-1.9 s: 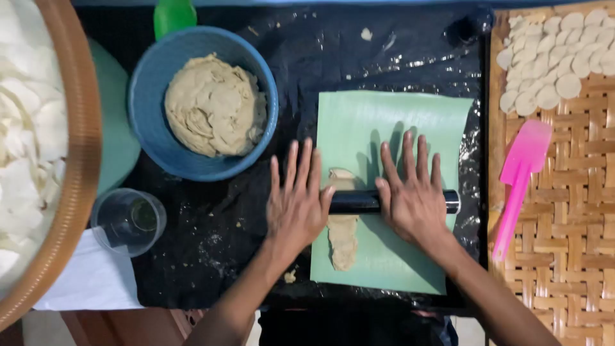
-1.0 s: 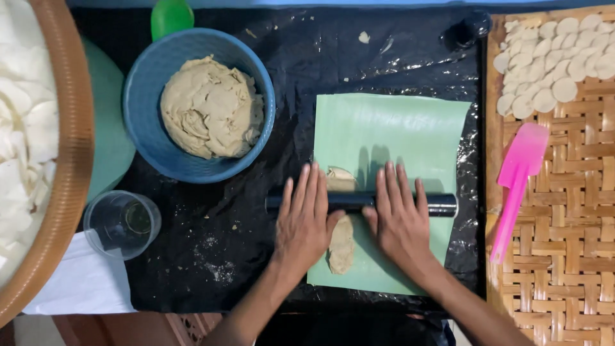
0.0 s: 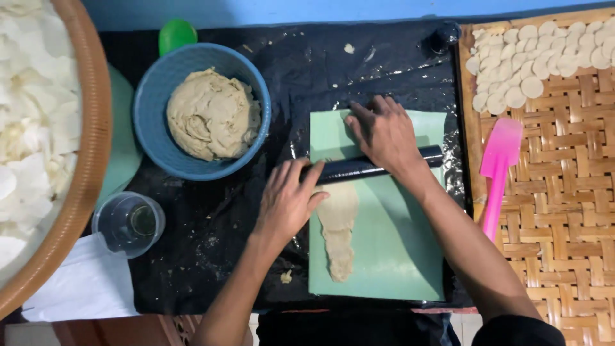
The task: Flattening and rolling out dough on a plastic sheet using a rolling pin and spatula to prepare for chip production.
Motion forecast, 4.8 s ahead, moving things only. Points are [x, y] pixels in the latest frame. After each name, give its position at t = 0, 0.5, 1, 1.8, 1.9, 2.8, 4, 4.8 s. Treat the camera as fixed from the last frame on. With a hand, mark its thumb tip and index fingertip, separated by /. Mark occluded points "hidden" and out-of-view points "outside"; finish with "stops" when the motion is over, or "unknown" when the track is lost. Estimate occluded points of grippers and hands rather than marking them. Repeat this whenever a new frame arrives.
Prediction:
black rolling pin: [357, 168] [356, 148] [357, 148] [356, 144] [350, 152] [358, 138] [354, 193] [360, 143]
left hand: [327, 189]/[319, 159] [318, 167]/[312, 136] [331, 150]/[311, 112] [327, 168]/[319, 134] [325, 175]/[320, 144] [325, 161]/[317, 131] [332, 207]/[318, 170] [343, 108]/[316, 71]
right hand: [350, 120]/[352, 105] [375, 136]/[380, 121] [374, 123]/[375, 88] [371, 126]/[380, 103] [366, 135]/[373, 114] [378, 97]/[379, 78] [361, 201]/[376, 162] [359, 108]/[363, 94]

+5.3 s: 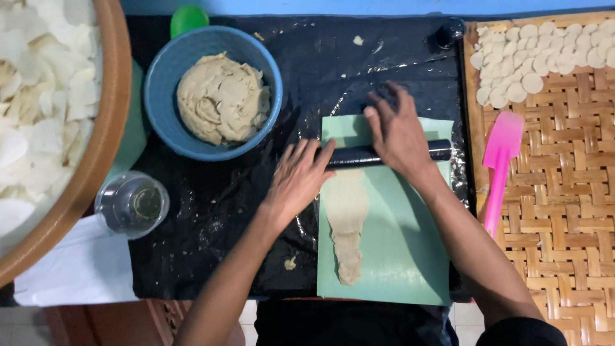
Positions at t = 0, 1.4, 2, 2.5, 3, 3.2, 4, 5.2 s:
black rolling pin: [363, 156] [358, 175] [355, 149] [355, 188] [355, 153] [354, 158] [355, 141] [350, 187]
green plastic sheet: [385, 207] [385, 207] [385, 207] [385, 207] [385, 207] [385, 207] [385, 207] [388, 150]
long flattened dough strip: [346, 216] [346, 216] [346, 216] [346, 216] [346, 216] [346, 216] [346, 216] [349, 148]
left hand: [334, 177]/[332, 141] [326, 191]/[325, 161] [325, 175]/[320, 138] [331, 210]/[324, 178] [345, 134]/[322, 100] [346, 148]/[320, 109] [345, 120]/[323, 85] [329, 205]/[323, 175]
right hand: [369, 113]/[374, 94] [357, 187]/[375, 145] [363, 155]/[381, 119] [371, 211]/[374, 182] [363, 121]/[373, 86] [361, 132]/[373, 97] [355, 125]/[366, 90] [390, 74]/[392, 60]

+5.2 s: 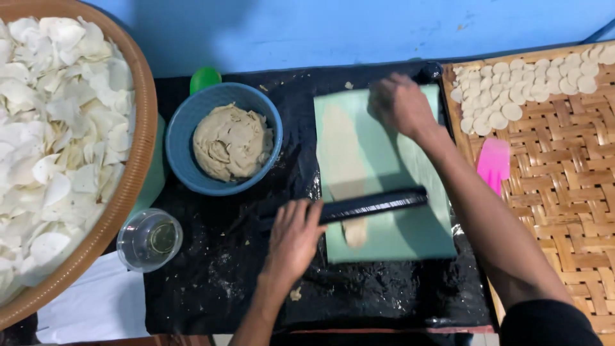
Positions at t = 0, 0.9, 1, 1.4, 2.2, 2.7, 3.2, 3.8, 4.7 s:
black rolling pin: [346, 210] [336, 178] [336, 184] [342, 184] [342, 184] [342, 199] [354, 149] [339, 196] [339, 173]
green plastic sheet: [381, 173] [370, 146] stops
long flattened dough strip: [344, 173] [334, 157] stops
left hand: [327, 228]/[319, 200] [312, 203]/[301, 175] [318, 200]/[313, 173] [330, 201]/[316, 164] [329, 179]/[311, 148] [330, 218]/[314, 184] [335, 104]/[305, 74] [332, 207]/[311, 175] [331, 161]/[306, 130]
right hand: [377, 104]/[378, 92] [376, 252]/[374, 234] [382, 218]/[382, 202] [364, 178]/[368, 144] [372, 162]/[387, 131] [376, 203]/[390, 169] [380, 94]/[396, 73] [374, 191]/[395, 159] [365, 146]/[382, 118]

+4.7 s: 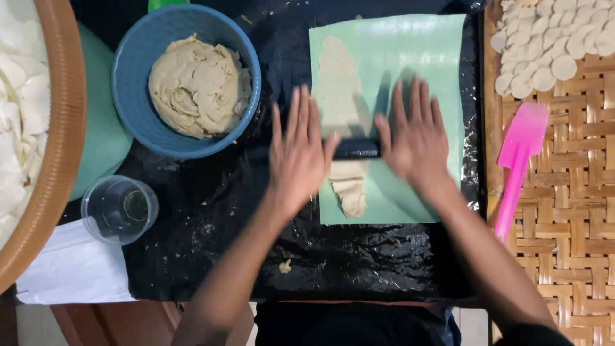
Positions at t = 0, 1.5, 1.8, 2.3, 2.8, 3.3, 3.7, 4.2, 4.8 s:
black rolling pin: [346, 149] [357, 168] [352, 163] [357, 203] [353, 176] [359, 209] [354, 176] [357, 217] [359, 207]
left hand: [337, 135]/[309, 96] [339, 166]/[315, 132] [324, 126]/[296, 88] [324, 220]/[310, 185] [326, 126]/[293, 88] [332, 192]/[306, 152] [325, 129]/[291, 92] [339, 226]/[314, 188] [333, 216]/[318, 180]
right hand: [380, 118]/[404, 82] [383, 138]/[401, 99] [381, 128]/[409, 91] [383, 219]/[418, 186] [381, 129]/[405, 101] [393, 202]/[421, 165] [382, 134]/[409, 101] [391, 220]/[419, 188] [392, 201]/[409, 165]

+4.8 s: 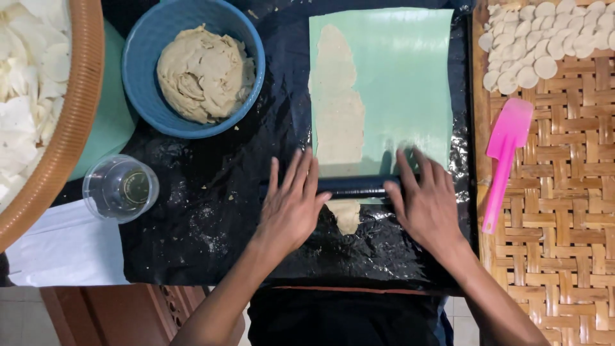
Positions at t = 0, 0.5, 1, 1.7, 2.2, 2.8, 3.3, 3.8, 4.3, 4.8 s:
black rolling pin: [356, 187] [350, 165] [348, 208] [364, 204] [340, 161] [345, 185] [346, 183] [342, 168] [331, 153] [333, 155]
small dough piece: hidden hidden hidden [351, 230] [348, 227] [346, 231] [347, 231] [343, 248] [387, 184] [352, 186]
left hand: [330, 196]/[317, 161] [328, 140]/[307, 101] [317, 230]/[316, 196] [317, 227]/[315, 195] [306, 213]/[291, 188] [312, 218]/[309, 184] [310, 216]/[306, 183] [308, 212]/[299, 178] [301, 206]/[287, 174] [301, 208]/[287, 177]
right hand: [387, 182]/[405, 149] [382, 135]/[406, 105] [392, 228]/[408, 199] [379, 245]/[362, 225] [371, 260]/[350, 238] [363, 257]/[354, 245] [370, 262]/[355, 246] [354, 256]/[361, 246] [390, 191]/[394, 176] [402, 232]/[416, 189]

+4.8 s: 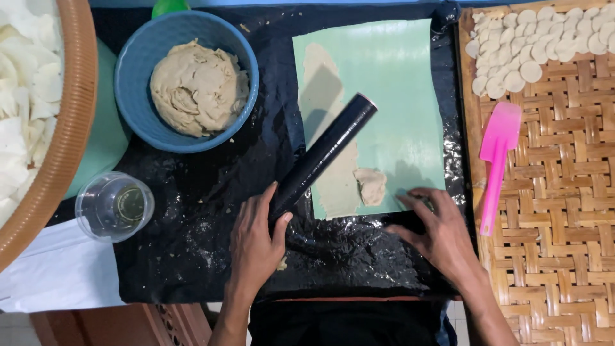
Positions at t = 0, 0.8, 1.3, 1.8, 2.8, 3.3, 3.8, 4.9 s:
black rolling pin: [317, 159] [348, 212] [345, 199] [340, 169] [350, 187] [344, 199] [344, 185] [346, 180]
left hand: [288, 213]/[273, 183] [307, 233]/[316, 202] [331, 203]/[301, 167] [320, 144]/[302, 114] [321, 211]/[318, 177] [336, 211]/[314, 173] [339, 164]/[317, 123] [344, 173]/[315, 127]
right hand: [388, 231]/[399, 189] [365, 218]/[368, 185] [355, 189]/[357, 154] [362, 111]/[377, 83] [384, 233]/[387, 203] [369, 204]/[395, 166] [371, 167]/[389, 133] [380, 150]/[396, 120]

